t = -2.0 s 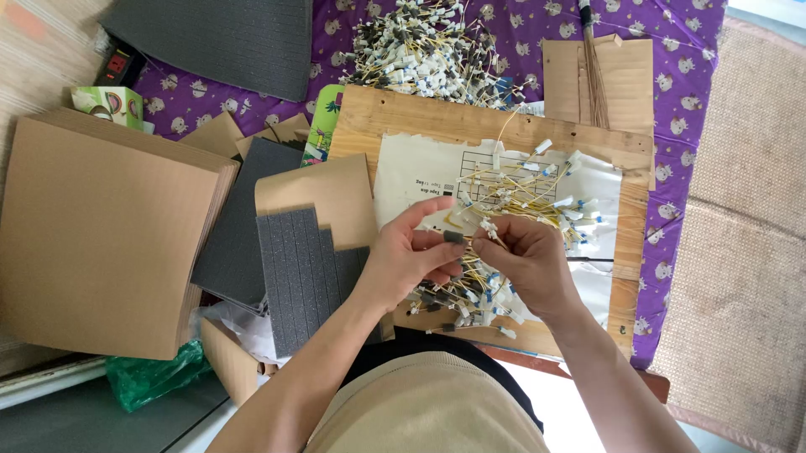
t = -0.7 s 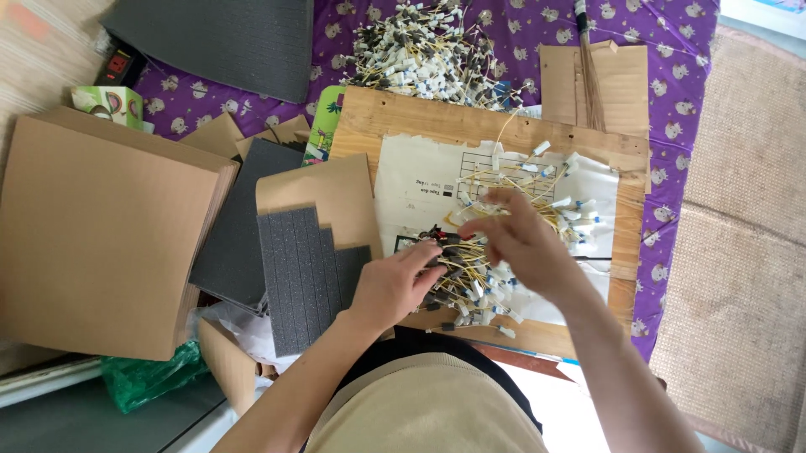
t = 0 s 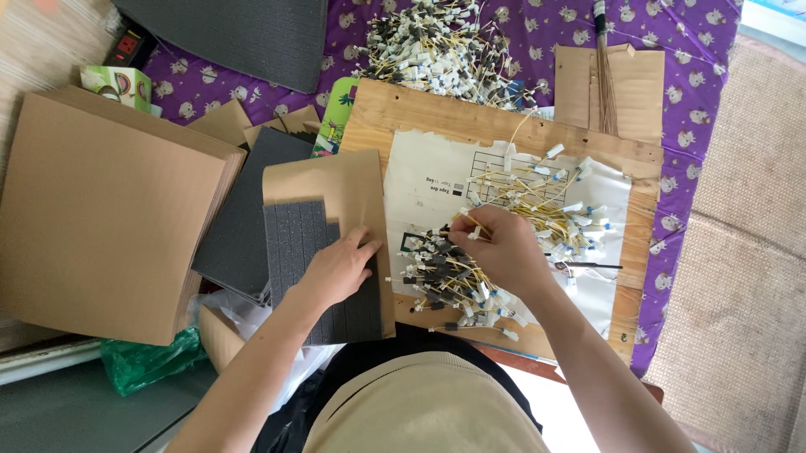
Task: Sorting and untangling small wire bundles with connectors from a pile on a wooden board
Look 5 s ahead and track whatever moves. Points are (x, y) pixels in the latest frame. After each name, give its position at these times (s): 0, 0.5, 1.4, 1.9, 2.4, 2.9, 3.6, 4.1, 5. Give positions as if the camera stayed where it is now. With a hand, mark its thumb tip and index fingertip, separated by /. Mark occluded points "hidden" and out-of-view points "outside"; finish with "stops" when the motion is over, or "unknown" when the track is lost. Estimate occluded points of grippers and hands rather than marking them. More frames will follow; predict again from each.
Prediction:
yellow wire with white connectors: hidden hidden (471, 237) (472, 236) (476, 240) (482, 238) (485, 238) (484, 252) hidden
small grey foam piece: hidden hidden (454, 253) (459, 247) (462, 244) (473, 222) (472, 234) (471, 251) hidden
left hand: (366, 271)/(377, 246) (365, 278)/(366, 256) (450, 262)/(444, 250) (461, 246)/(453, 246) (464, 234)/(453, 249) (441, 217)/(471, 232) (455, 229)/(454, 213) (479, 266)/(474, 224) (399, 229)/(403, 222)
right hand: (455, 239)/(454, 231) (462, 248)/(459, 240) (472, 245)/(473, 234) (475, 244)/(474, 233) (480, 251)/(479, 237) (487, 244)/(487, 236) (489, 246)/(490, 241) (485, 253)/(484, 253) (471, 239)/(453, 222)

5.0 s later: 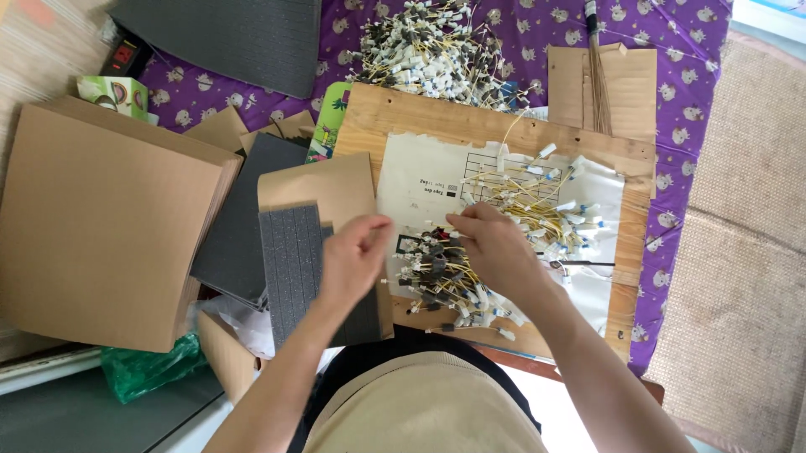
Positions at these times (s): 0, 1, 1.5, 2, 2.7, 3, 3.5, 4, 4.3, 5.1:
yellow wire with white connectors: hidden (463, 237) (465, 239) (467, 240) (481, 251) (478, 246) (484, 241) (477, 251) (476, 258) (474, 270)
small grey foam piece: hidden (396, 249) (449, 255) (454, 248) (467, 252) (462, 242) (470, 237) (463, 248) (462, 256) (455, 266)
left hand: (392, 232)/(396, 224) (393, 262)/(383, 254) (455, 251)/(442, 255) (462, 241)/(446, 257) (464, 248)/(475, 245) (470, 256)/(466, 221) (466, 264)/(472, 250) (458, 262)/(466, 233) (465, 277)/(469, 245) (478, 279)/(476, 251)
right hand: (464, 240)/(446, 223) (470, 248)/(458, 236) (472, 245)/(458, 237) (475, 250)/(463, 237) (477, 250)/(479, 252) (486, 245)/(482, 245) (488, 242)/(484, 243) (479, 259)/(475, 252) (481, 262)/(478, 265) (475, 275)/(470, 271)

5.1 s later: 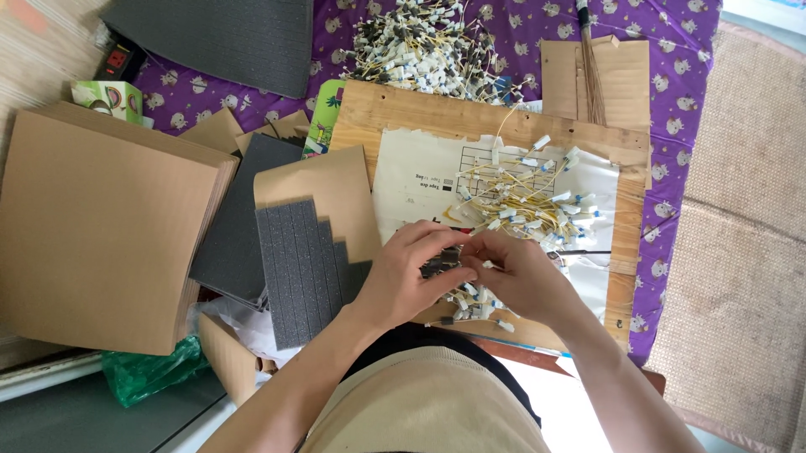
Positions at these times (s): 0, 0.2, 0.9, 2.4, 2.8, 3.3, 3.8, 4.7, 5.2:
yellow wire with white connectors: hidden hidden hidden (461, 230) (462, 231) (463, 231) (463, 231) (470, 245) (467, 237)
small grey foam piece: hidden hidden hidden hidden (390, 233) (449, 242) (449, 244) (453, 246) (452, 232)
left hand: (472, 269)/(469, 240) (459, 262)/(464, 253) (468, 254)/(466, 252) (336, 259)/(314, 239) (385, 241)/(372, 230) (450, 248)/(444, 246) (453, 236)/(442, 244) (441, 227)/(459, 230) (434, 229)/(441, 210)
right hand: (470, 266)/(465, 262) (469, 264)/(462, 264) (468, 250)/(453, 219) (463, 233)/(465, 230) (464, 235)/(466, 231) (468, 236)/(464, 232) (468, 238)/(466, 232) (467, 239)/(472, 242) (472, 243)/(469, 244)

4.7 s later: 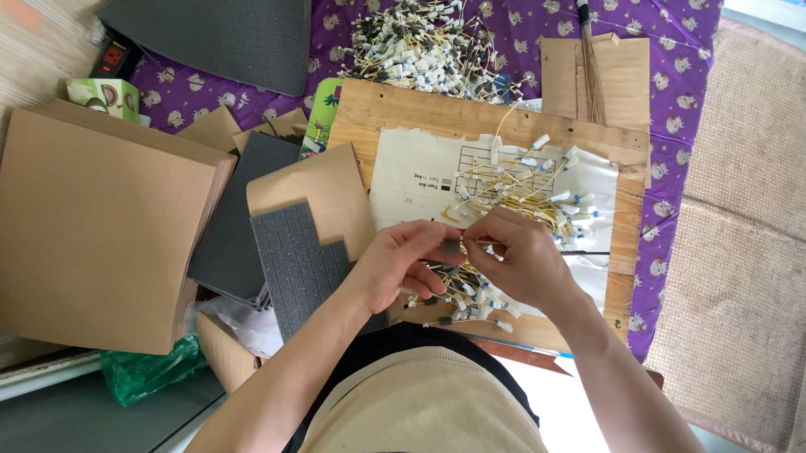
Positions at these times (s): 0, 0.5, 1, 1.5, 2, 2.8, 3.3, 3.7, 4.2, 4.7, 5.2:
bunch of yellow wires: hidden hidden hidden hidden (520, 178) (538, 173) (496, 216) (478, 227) (482, 228) (483, 227) (495, 218)
left hand: (439, 228)/(458, 231) (432, 229)/(439, 210) (461, 269)/(447, 207) (449, 264)/(455, 257) (442, 260)/(443, 251) (368, 228)/(370, 219) (334, 273)/(338, 254) (338, 273)/(323, 262) (447, 257)/(439, 250) (453, 238)/(446, 243) (449, 245)/(454, 267)
right hand: (466, 240)/(470, 243) (471, 244)/(467, 245) (473, 246)/(471, 253) (536, 200)/(522, 193) (519, 194)/(513, 180) (520, 181)/(509, 179) (484, 228)/(487, 234) (457, 234)/(459, 231) (472, 242)/(467, 230) (469, 244)/(464, 233) (470, 226)/(470, 220)

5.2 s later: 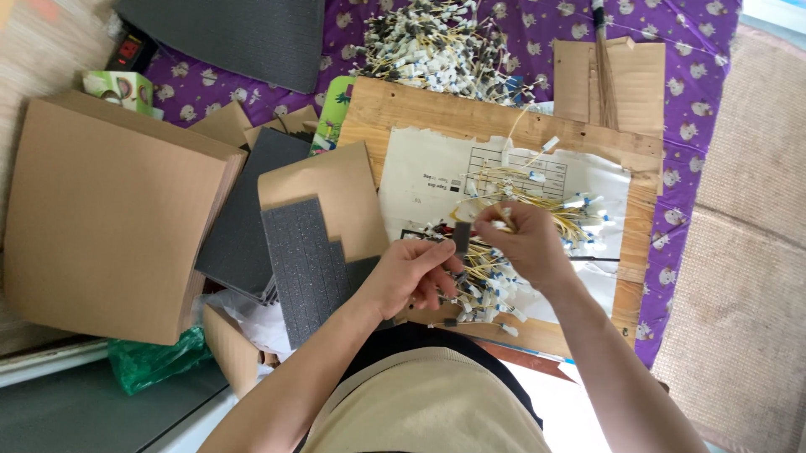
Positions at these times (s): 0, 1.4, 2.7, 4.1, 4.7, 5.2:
bunch of yellow wires: (502, 219) (503, 226) (490, 219) (482, 224) (481, 225) (491, 217)
small grey foam piece: hidden hidden hidden (453, 243) (453, 242) (458, 227)
left hand: (455, 244)/(460, 267) (469, 266)/(463, 197) (334, 274)/(340, 242) (454, 246)/(447, 243) (462, 233)/(452, 244) (451, 225)/(467, 237)
right hand: (477, 226)/(478, 220) (475, 250)/(471, 247) (465, 239)/(463, 229) (467, 238)/(467, 231) (472, 240)/(475, 232) (475, 235)/(474, 227)

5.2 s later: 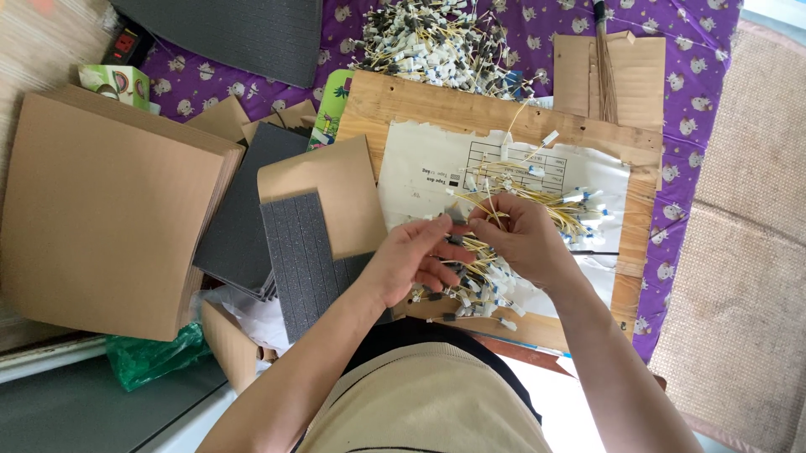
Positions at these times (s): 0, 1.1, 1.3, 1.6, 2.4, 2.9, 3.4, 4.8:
bunch of yellow wires: (490, 210) (488, 217) (489, 217) (489, 216) (478, 213) (475, 226) (476, 226) (483, 220)
yellow wire with white connectors: (469, 225) (462, 228) (462, 232) (462, 236) (454, 250) hidden hidden hidden
small grey foam piece: (457, 220) (448, 224) (450, 231) (449, 236) hidden hidden hidden hidden
small grey foam piece: hidden hidden hidden hidden hidden hidden (308, 210) (456, 239)
left hand: (450, 218)/(465, 231) (418, 202)/(436, 190) (452, 244)/(447, 185) (454, 247)/(451, 199) (435, 254)/(447, 243) (310, 214)/(311, 179) (318, 225)/(306, 213) (458, 239)/(452, 240)
right hand: (474, 228)/(473, 221) (468, 236)/(466, 234) (468, 235)/(465, 233) (468, 232)/(462, 236) (462, 217)/(461, 215) (463, 230)/(462, 224) (465, 236)/(467, 228) (471, 232)/(471, 225)

